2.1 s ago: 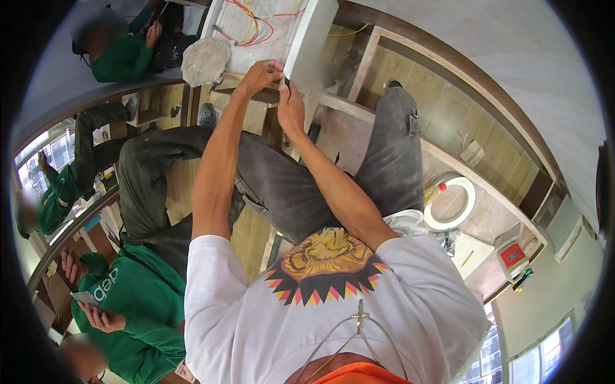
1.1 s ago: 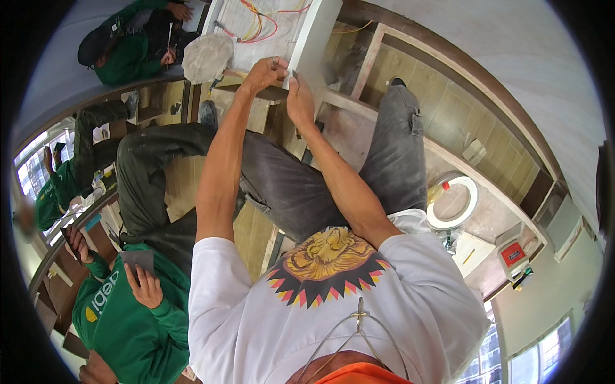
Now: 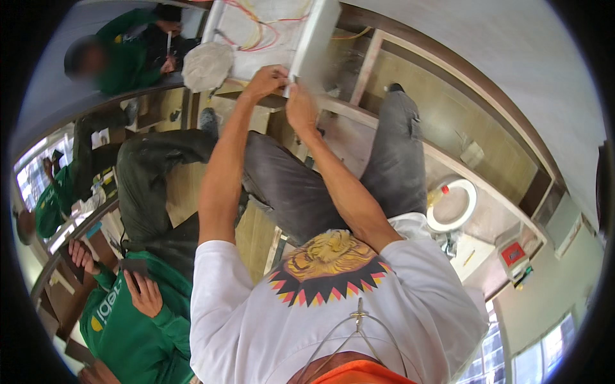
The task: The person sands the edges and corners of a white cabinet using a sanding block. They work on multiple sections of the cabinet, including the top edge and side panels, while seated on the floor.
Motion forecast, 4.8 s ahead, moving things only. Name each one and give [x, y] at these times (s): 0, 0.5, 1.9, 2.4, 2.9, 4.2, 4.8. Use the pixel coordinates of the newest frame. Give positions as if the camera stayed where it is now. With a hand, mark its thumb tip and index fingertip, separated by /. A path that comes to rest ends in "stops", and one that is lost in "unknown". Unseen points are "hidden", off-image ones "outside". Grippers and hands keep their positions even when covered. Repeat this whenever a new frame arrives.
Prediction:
wooden sanding block with black sandpaper: [295, 84] [300, 83] [301, 91] [296, 86] [298, 81] [299, 76] [300, 72]
right hand: [293, 89]/[298, 86] [297, 80]/[303, 74] [306, 77]/[294, 89] [294, 88]/[302, 78] [297, 82]/[304, 74] [296, 78]/[305, 71] [297, 74]/[304, 67]

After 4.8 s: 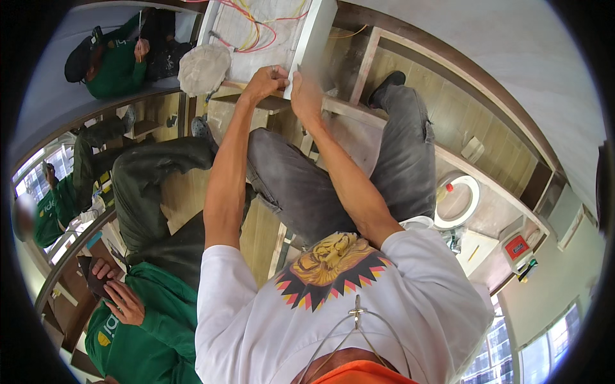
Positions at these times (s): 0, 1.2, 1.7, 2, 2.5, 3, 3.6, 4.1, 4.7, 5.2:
left hand: [288, 81]/[287, 79] [289, 87]/[288, 83] [287, 75]/[289, 69] stops
right hand: [296, 74]/[303, 67] [302, 63]/[304, 64] [295, 80]/[300, 75] [298, 72]/[306, 65] [297, 77]/[305, 68] [297, 74]/[304, 66] [298, 70]/[304, 63] [299, 67]/[306, 60] [299, 59]/[304, 53] [295, 64]/[309, 56]

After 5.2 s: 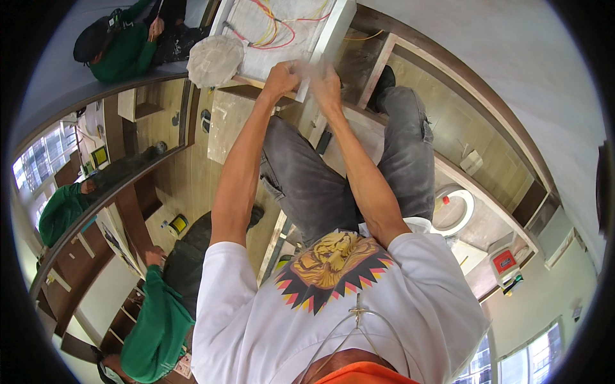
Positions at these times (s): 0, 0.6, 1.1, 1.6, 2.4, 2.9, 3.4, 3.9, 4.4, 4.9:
wooden sanding block with black sandpaper: hidden [320, 108] [348, 114] [371, 91] [357, 90] [352, 78] [347, 73] [349, 74] [356, 79] [347, 74]
left hand: [302, 74]/[303, 69] [301, 80]/[310, 73] [314, 83]/[318, 72] [320, 78]/[323, 71] [315, 80]/[318, 70] [322, 78]/[323, 69] [325, 74]/[328, 65] [320, 71]/[321, 62] [309, 70]/[310, 60] [305, 68]/[306, 60]
right hand: [308, 68]/[323, 60] [304, 89]/[304, 80] [327, 95]/[325, 95] [353, 67]/[349, 72] [343, 63]/[340, 67] [353, 52]/[348, 61] [349, 43]/[346, 49] [350, 47]/[344, 52] [359, 53]/[346, 62] [356, 48]/[340, 57]

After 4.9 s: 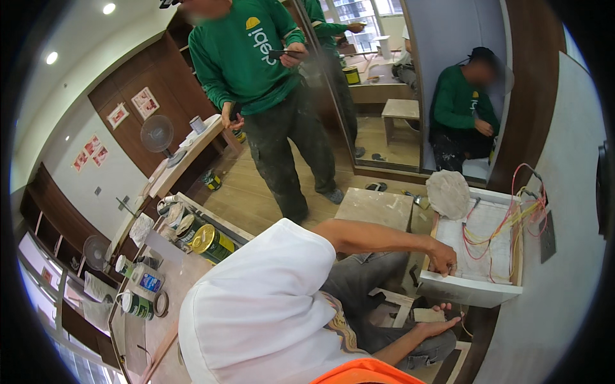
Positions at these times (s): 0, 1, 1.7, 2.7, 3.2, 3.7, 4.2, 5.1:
left hand: [443, 277]/[448, 277] [443, 278]/[450, 278] [444, 276]/[448, 277] [441, 281]/[444, 278] [443, 284]/[446, 280] [445, 285]/[447, 281] [450, 286]/[450, 282] [454, 290]/[454, 286]
right hand: [460, 317]/[450, 306] [464, 315]/[454, 304] [464, 319]/[453, 306] [467, 316]/[463, 306] [469, 316]/[469, 307] [470, 314]/[461, 303] stops

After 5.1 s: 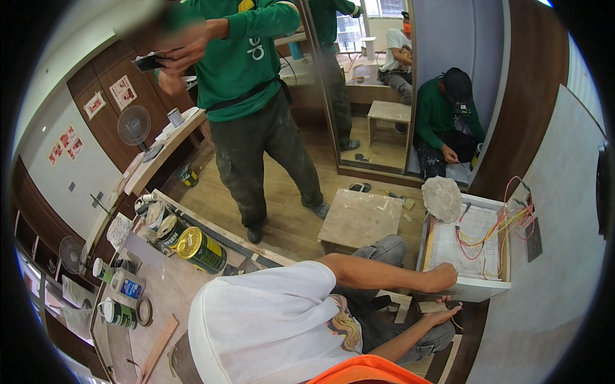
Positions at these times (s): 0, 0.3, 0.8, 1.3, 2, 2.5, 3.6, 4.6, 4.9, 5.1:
wooden sanding block with black sandpaper: [438, 306] [437, 306] [439, 307] [439, 310] [419, 290] [421, 296] [412, 307] stops
left hand: [447, 287]/[446, 283] [444, 285]/[443, 282] [442, 285]/[442, 282] [442, 280]/[445, 275] [442, 268]/[441, 269] [440, 285]/[439, 280] [434, 287]/[440, 281] [438, 285]/[442, 279] stops
right hand: [462, 307]/[452, 298] [462, 306]/[450, 297] [462, 311]/[462, 302] [461, 313]/[457, 302] [439, 283]/[446, 286] [431, 284]/[445, 287] [437, 301]/[432, 297] [438, 303]/[427, 300] [437, 301]/[425, 297] [436, 299]/[425, 295]

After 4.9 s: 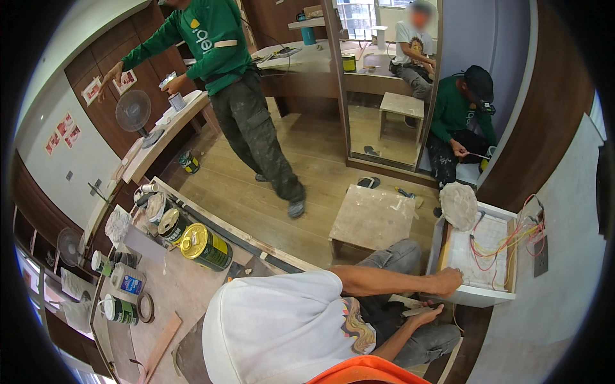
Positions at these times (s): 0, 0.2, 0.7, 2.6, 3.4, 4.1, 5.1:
wooden sanding block with black sandpaper: [421, 309] [421, 308] [421, 308] [450, 286] [456, 283] hidden hidden
left hand: [447, 289]/[449, 286] [447, 289]/[449, 286] [445, 288]/[447, 285] [459, 281]/[453, 276] [462, 282]/[457, 272] [462, 278]/[458, 270] [465, 276]/[460, 268]
right hand: [445, 305]/[433, 301] [444, 304]/[433, 299] [444, 303]/[436, 297] [455, 286]/[455, 286] [458, 284]/[458, 285] [459, 280]/[463, 283] [461, 281]/[464, 284]

